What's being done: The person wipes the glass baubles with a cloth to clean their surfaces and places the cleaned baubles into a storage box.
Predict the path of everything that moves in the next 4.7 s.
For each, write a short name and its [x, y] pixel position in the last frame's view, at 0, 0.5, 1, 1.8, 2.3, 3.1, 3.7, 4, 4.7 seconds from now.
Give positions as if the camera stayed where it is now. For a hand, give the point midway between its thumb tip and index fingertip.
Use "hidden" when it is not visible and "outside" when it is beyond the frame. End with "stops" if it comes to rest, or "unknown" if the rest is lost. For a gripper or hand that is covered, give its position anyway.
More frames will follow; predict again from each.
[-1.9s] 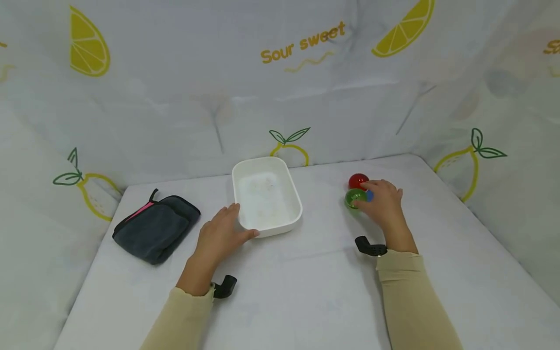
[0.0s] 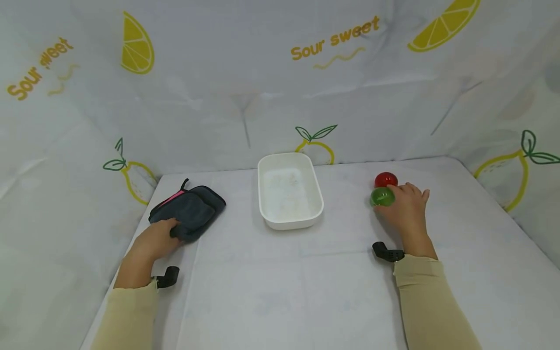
green glass bauble: [382, 197] [382, 196] [382, 195] [382, 193] [379, 189] [308, 182] [300, 186] [306, 187] [300, 192]
dark grey cloth: [188, 212] [197, 206] [199, 205] [195, 210] [186, 208] [247, 168] [282, 183] stops
left hand: [186, 234] [188, 216] [187, 206] [173, 219] [177, 194] [239, 161] [287, 184] [291, 189] [290, 189]
right hand: [391, 199] [390, 196] [389, 194] [389, 191] [386, 189] [315, 184] [307, 188] [311, 189] [305, 193]

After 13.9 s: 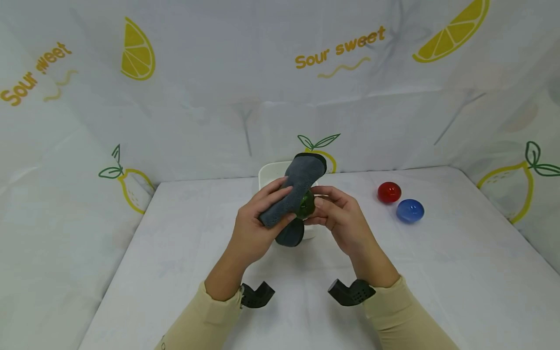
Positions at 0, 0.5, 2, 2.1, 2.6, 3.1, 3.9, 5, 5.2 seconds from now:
left hand: [300, 204] [296, 199] [295, 197] [295, 197] [295, 196] [295, 197] [297, 199] [295, 196] [293, 194]
right hand: [319, 196] [311, 201] [308, 199] [307, 199] [305, 203] [309, 199] [306, 205] stops

